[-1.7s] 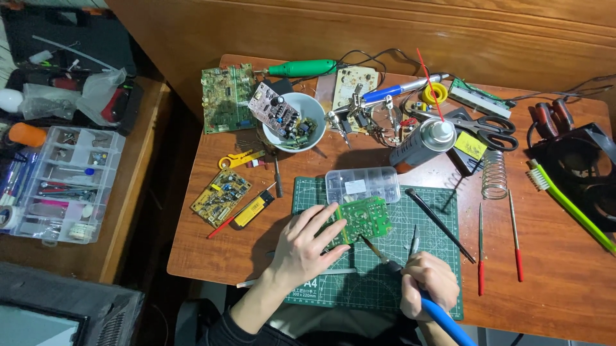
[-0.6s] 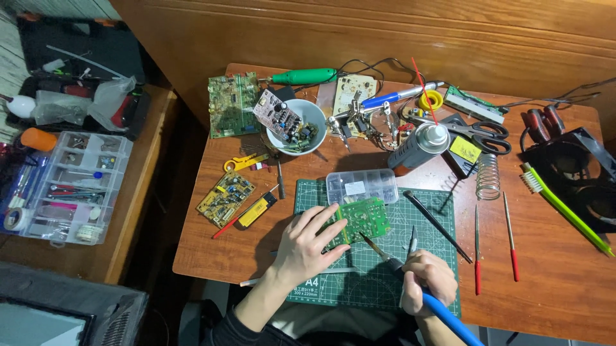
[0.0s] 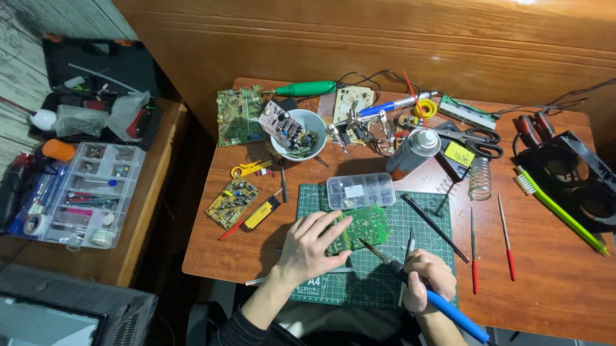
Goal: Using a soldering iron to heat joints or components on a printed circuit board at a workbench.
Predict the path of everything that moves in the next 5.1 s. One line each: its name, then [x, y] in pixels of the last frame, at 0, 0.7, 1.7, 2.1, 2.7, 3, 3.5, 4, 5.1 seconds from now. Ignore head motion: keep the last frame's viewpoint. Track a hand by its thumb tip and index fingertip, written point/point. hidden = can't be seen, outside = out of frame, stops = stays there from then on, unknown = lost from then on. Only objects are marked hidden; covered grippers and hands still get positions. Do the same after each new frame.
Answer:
green printed circuit board: [353, 229] [359, 239] [364, 227] [361, 241] [358, 242] stops
blue-handled soldering iron: [422, 287] [425, 287] [421, 282] [427, 298] [437, 307] [434, 306] [437, 307] [434, 305] [432, 310]
left hand: [349, 248]/[350, 219] [349, 260]/[332, 247] [349, 249]/[353, 229] [354, 266]/[353, 226] [352, 262]/[346, 222] stops
right hand: [411, 274]/[406, 276] [417, 270]/[410, 271] [416, 272]/[403, 255] [414, 278]/[413, 280] [427, 285]/[428, 298] [425, 286]/[425, 298] [427, 285]/[427, 298] [425, 284]/[426, 298] [424, 288]/[422, 300]

